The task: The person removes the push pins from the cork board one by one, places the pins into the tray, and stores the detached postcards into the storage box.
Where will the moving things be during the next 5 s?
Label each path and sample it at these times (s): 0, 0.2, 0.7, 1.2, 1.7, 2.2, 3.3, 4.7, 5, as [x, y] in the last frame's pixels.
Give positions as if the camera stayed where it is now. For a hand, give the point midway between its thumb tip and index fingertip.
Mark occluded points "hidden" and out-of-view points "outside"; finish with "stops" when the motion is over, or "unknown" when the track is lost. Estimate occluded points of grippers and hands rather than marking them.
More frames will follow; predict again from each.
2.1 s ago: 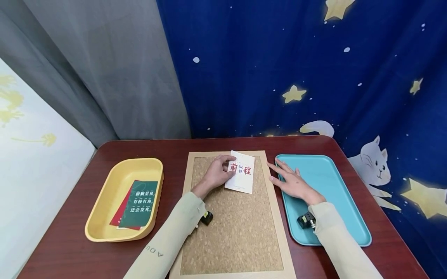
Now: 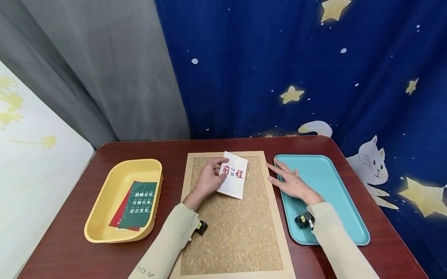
white postcard with red characters: [233, 175] [232, 176] [228, 176] [225, 177] [220, 176] [216, 177] [206, 175] [188, 173] [182, 172]
left hand: [223, 168] [222, 168] [217, 168] [214, 169] [209, 168] [205, 169] [193, 168] [175, 165] [170, 166]

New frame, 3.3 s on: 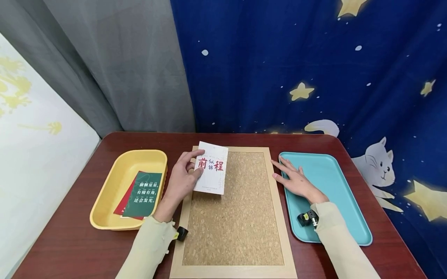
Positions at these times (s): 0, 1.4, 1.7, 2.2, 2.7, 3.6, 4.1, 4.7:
white postcard with red characters: [211, 168] [193, 165] [188, 165] [180, 166] [167, 169] [149, 176] [136, 180] [139, 189]
left hand: [199, 160] [181, 157] [175, 157] [166, 158] [152, 162] [131, 166] [117, 169] [124, 178]

